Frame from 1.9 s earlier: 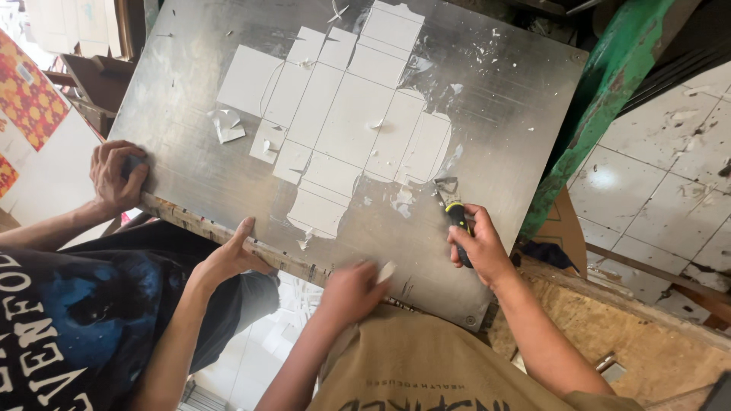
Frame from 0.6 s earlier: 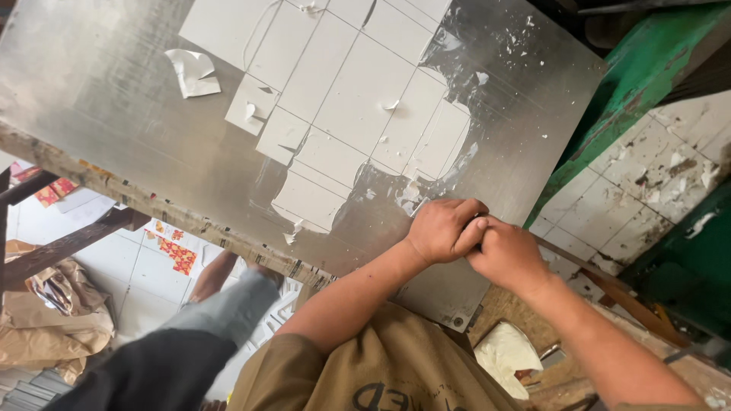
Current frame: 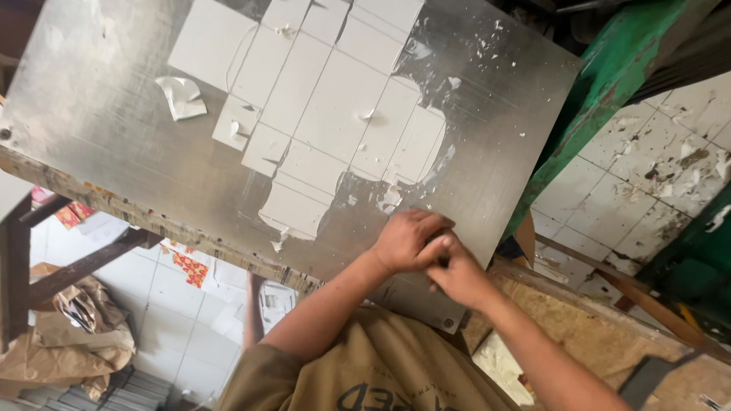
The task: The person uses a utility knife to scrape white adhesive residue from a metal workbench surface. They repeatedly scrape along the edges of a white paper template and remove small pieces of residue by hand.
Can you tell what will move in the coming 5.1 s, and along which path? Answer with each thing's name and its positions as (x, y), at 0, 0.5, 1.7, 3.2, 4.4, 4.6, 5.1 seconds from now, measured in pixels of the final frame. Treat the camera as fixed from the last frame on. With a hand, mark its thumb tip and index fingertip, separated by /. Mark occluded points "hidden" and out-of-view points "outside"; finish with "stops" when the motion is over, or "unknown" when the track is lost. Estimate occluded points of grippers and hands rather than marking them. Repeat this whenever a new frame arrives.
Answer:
scraper with black and yellow handle: (437, 253) (396, 280) (373, 261) (403, 239) (384, 244) (389, 246) (420, 259)
left hand: (449, 242)/(453, 230) (434, 260)/(424, 271) (408, 253)/(395, 263) (432, 236)/(420, 239) (414, 243)/(400, 244) (420, 243)/(407, 245) (396, 193)/(406, 173)
right hand: (433, 267)/(429, 236) (393, 262)/(392, 263) (378, 248)/(377, 251) (408, 234)/(403, 238) (384, 232)/(379, 237) (394, 232)/(388, 238) (421, 253)/(410, 247)

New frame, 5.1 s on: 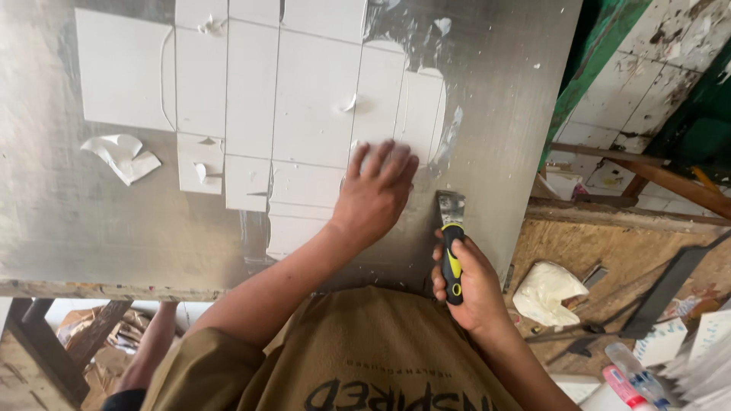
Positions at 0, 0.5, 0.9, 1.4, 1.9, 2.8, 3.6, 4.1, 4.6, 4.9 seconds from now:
scraper with black and yellow handle: (453, 247) (442, 245) (419, 253) (407, 245) (415, 238) (427, 219) (437, 199) (437, 193) stops
left hand: (409, 186)/(415, 160) (406, 198)/(409, 181) (402, 237)/(391, 230) (407, 213)/(393, 226) (402, 199)/(392, 215) (404, 216)/(380, 210) (422, 204)/(376, 152) (423, 200)/(369, 148) stops
right hand: (454, 241)/(438, 234) (444, 241)/(428, 231) (419, 245)/(408, 245) (401, 226)/(397, 236) (416, 230)/(405, 232) (423, 232)/(421, 199) (441, 210)/(423, 183) (443, 207)/(424, 180) (446, 207)/(423, 179) (440, 209)/(419, 181)

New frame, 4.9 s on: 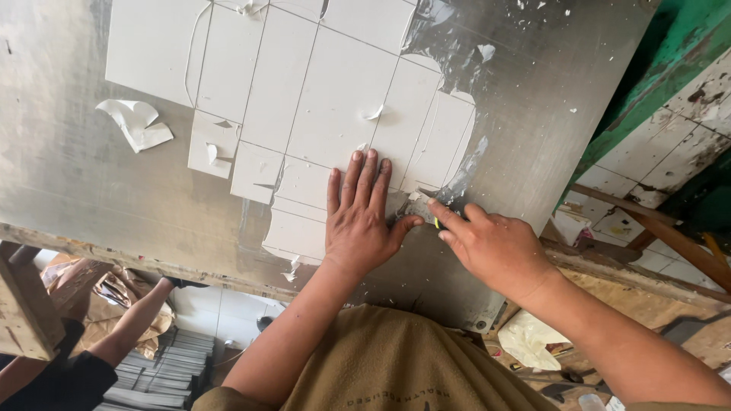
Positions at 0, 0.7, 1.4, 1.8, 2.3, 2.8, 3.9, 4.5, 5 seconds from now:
scraper with black and yellow handle: (442, 219) (442, 205) (445, 237) (445, 238) (447, 241) (446, 241) (450, 248) (478, 235) (516, 251)
left hand: (425, 222)/(386, 163) (421, 214)/(384, 163) (407, 189)/(401, 190) (408, 186)/(405, 190) (407, 185)/(397, 185) (399, 191)/(392, 195) (402, 226)/(402, 188) (431, 232)/(419, 180) (463, 270)/(472, 239)
right hand: (445, 236)/(430, 203) (447, 222)/(426, 197) (442, 253)/(433, 224) (443, 254)/(434, 221) (444, 260)/(436, 222) (444, 259)/(436, 222) (443, 265)/(443, 224) (474, 252)/(478, 217) (510, 266)/(523, 234)

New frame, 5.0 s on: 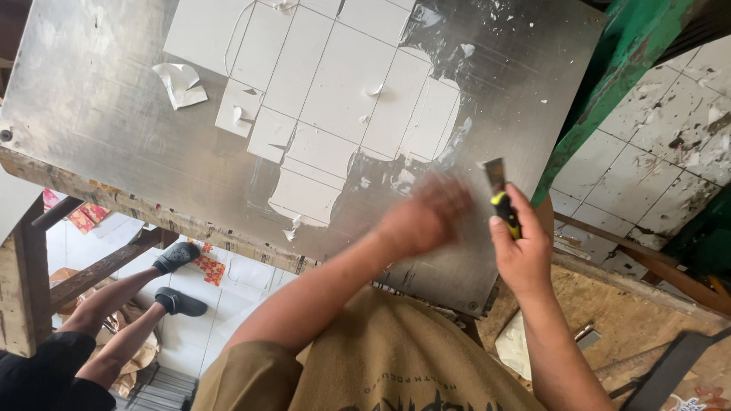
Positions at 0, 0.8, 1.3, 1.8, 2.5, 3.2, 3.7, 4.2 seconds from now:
scraper with black and yellow handle: (503, 205) (434, 192) (436, 181) (443, 170) (441, 168) (440, 172) (437, 172) (438, 166)
left hand: (456, 239)/(465, 211) (416, 183)/(394, 155) (417, 176)/(393, 157) (421, 177)/(391, 159) (421, 173)/(388, 162) (424, 174)/(385, 158) (424, 175)/(387, 143) (423, 174)/(385, 143)
right hand: (498, 221)/(508, 188) (432, 207)/(429, 174) (441, 197)/(428, 166) (451, 187)/(433, 166) (449, 182)/(432, 162) (447, 190)/(429, 164) (446, 189)/(427, 164) (448, 179)/(429, 161)

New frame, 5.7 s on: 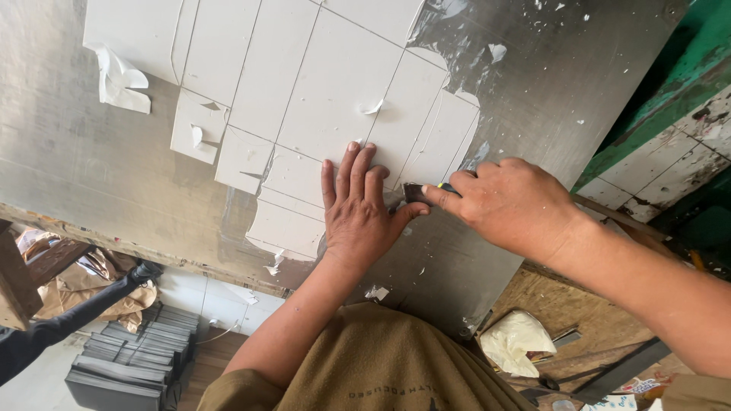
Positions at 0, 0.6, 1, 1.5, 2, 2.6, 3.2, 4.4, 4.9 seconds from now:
scraper with black and yellow handle: (445, 192) (447, 196) (444, 187) (449, 202) (450, 200) (447, 200) (446, 195) (460, 208) (466, 235)
left hand: (430, 213)/(384, 177) (421, 202)/(385, 177) (422, 200)/(384, 178) (410, 196)/(387, 178) (415, 201)/(388, 180) (416, 201)/(388, 179) (408, 189)/(382, 178) (395, 185)/(388, 178) (423, 203)/(417, 206)
right hand: (469, 204)/(437, 193) (455, 215)/(439, 194) (464, 195)/(442, 188) (463, 218)/(441, 200) (460, 217)/(441, 193) (458, 219)/(439, 192) (458, 209)/(429, 183) (478, 220)/(448, 198) (467, 255)/(453, 225)

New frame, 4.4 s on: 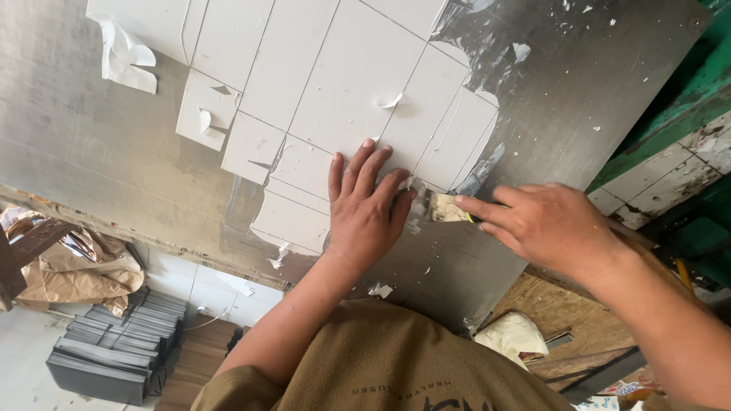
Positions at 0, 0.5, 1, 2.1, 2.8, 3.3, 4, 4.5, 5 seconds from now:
scraper with black and yellow handle: (471, 211) (475, 239) (470, 249) (473, 279) (444, 250) (452, 249) (457, 221) (448, 243) (448, 211)
left hand: (409, 185)/(402, 178) (435, 205)/(429, 207) (384, 256)/(387, 238) (428, 318)/(430, 292) (428, 241)/(398, 170) (435, 247)/(395, 167) (438, 237)/(395, 166) (435, 235)/(396, 166) (433, 226)/(394, 169)
right hand: (488, 224)/(460, 201) (475, 259)/(462, 228) (471, 271)/(460, 232) (464, 299)/(480, 261) (442, 272)/(439, 228) (454, 270)/(448, 234) (467, 235)/(449, 213) (451, 261)/(446, 223) (464, 219)/(443, 213)

